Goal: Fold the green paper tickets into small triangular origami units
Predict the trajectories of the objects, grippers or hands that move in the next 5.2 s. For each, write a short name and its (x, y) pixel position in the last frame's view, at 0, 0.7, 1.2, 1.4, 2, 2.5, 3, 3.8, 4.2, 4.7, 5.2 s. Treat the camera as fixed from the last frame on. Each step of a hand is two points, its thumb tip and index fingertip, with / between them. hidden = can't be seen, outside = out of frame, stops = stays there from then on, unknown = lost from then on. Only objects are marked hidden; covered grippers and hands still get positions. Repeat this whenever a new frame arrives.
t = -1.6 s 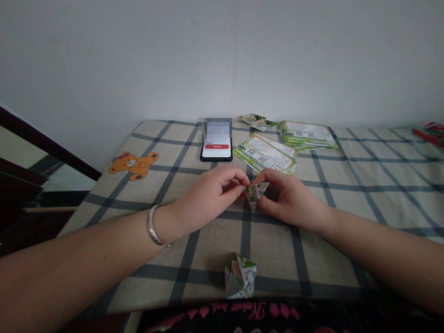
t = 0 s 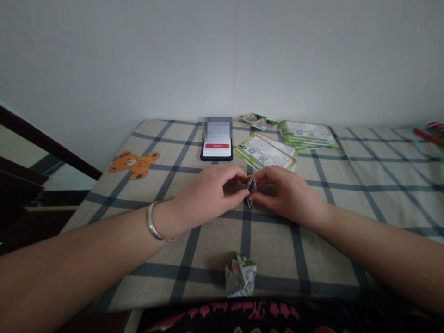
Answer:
left hand: (245, 191)/(246, 182) (242, 189)/(246, 178) (239, 189)/(244, 184) (238, 190)/(244, 187) (237, 194)/(243, 194) (235, 194)/(241, 196) (233, 194)/(241, 197) (242, 192)/(243, 183) (243, 190)/(238, 185) (245, 193)/(245, 188) (248, 204)/(236, 203)
right hand: (251, 196)/(251, 185) (253, 192)/(249, 183) (254, 192)/(246, 184) (255, 194)/(245, 187) (255, 196)/(245, 192) (256, 200)/(248, 194) (259, 205)/(250, 204) (256, 204)/(246, 204) (261, 195)/(251, 199) (252, 194)/(254, 195) (254, 194)/(256, 196)

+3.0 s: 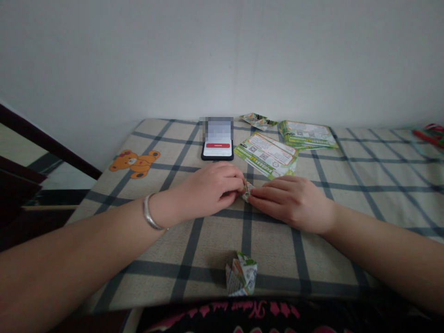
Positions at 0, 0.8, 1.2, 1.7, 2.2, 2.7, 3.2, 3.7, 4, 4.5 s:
left hand: (234, 193)/(243, 195) (244, 191)/(245, 182) (245, 189)/(240, 184) (247, 192)/(247, 187) (249, 203)/(238, 202) (247, 194)/(237, 198) (253, 193)/(246, 192) (249, 192)/(242, 196) (244, 193)/(239, 194) (245, 196)/(241, 190)
right hand: (261, 204)/(252, 203) (258, 203)/(248, 202) (263, 194)/(253, 197) (254, 193)/(256, 193) (256, 193)/(258, 195) (255, 193)/(256, 191) (259, 193)/(260, 197) (255, 195)/(258, 196) (254, 195)/(252, 191) (256, 194)/(254, 191)

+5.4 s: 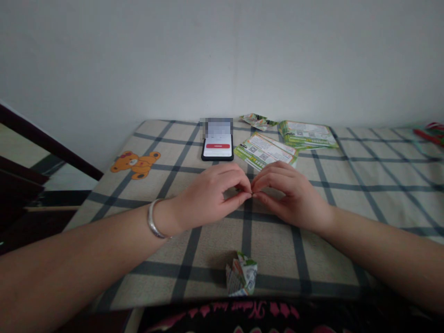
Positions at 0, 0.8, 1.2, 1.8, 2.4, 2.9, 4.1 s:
right hand: (257, 196)/(255, 195) (262, 190)/(258, 194) (259, 193)/(253, 193) (267, 193)/(274, 190) (272, 191)/(261, 186) (266, 194)/(262, 192) (255, 195)/(255, 196)

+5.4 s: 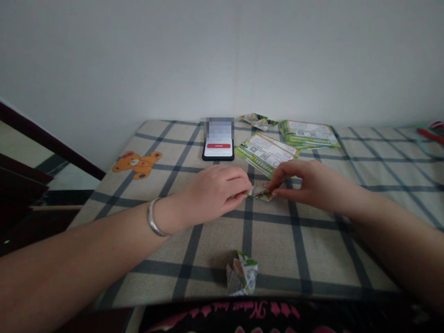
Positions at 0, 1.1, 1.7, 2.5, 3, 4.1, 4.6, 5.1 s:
green and white folded paper ticket: (259, 191) (251, 195) (250, 193) (247, 192) (247, 192) (246, 192) (250, 191) (250, 192)
left hand: (244, 194)/(247, 192) (245, 200)/(242, 197) (243, 196)/(237, 194) (248, 194)/(235, 191) (244, 193)/(234, 190) (240, 193)/(235, 188) (245, 197)/(241, 200) (235, 200)/(237, 201)
right hand: (274, 193)/(273, 191) (260, 202)/(256, 206) (259, 197)/(259, 194) (255, 192)/(259, 195) (253, 191)/(259, 191) (258, 201)/(250, 201) (258, 202)/(252, 202) (263, 199)/(259, 202)

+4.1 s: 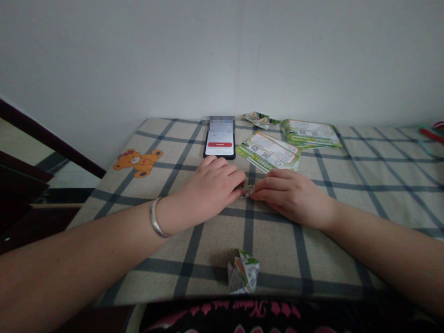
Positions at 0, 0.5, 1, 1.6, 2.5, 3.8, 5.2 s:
green and white folded paper ticket: (248, 191) (253, 190) (252, 191) (253, 190) (250, 191) (257, 192) (255, 181)
left hand: (243, 192)/(237, 187) (248, 196)/(243, 199) (238, 198)/(239, 200) (228, 198)/(227, 201) (240, 194)/(233, 189) (250, 197)/(241, 195) (244, 183)/(239, 182)
right hand: (261, 200)/(252, 200) (261, 201)/(254, 200) (266, 198)/(262, 201) (274, 195)/(271, 200) (264, 190)/(263, 189) (258, 197)/(258, 191) (269, 185)/(259, 180)

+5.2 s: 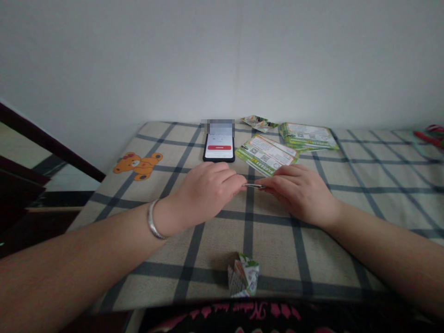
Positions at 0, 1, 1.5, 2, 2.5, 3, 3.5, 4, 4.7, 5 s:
green and white folded paper ticket: (254, 186) (254, 179) (260, 173) (272, 134) (248, 123) (246, 121) stops
left hand: (244, 188)/(239, 187) (238, 183)/(231, 179) (232, 177)/(226, 178) (239, 192)/(242, 188) stops
right hand: (268, 189)/(259, 184) (273, 182)/(271, 180) (281, 176)/(279, 175) (282, 140)/(281, 143) (255, 128)/(254, 131) (261, 126)/(258, 124) (279, 180)/(273, 149) (277, 181)/(271, 151) (277, 181)/(271, 158) (278, 180)/(270, 159)

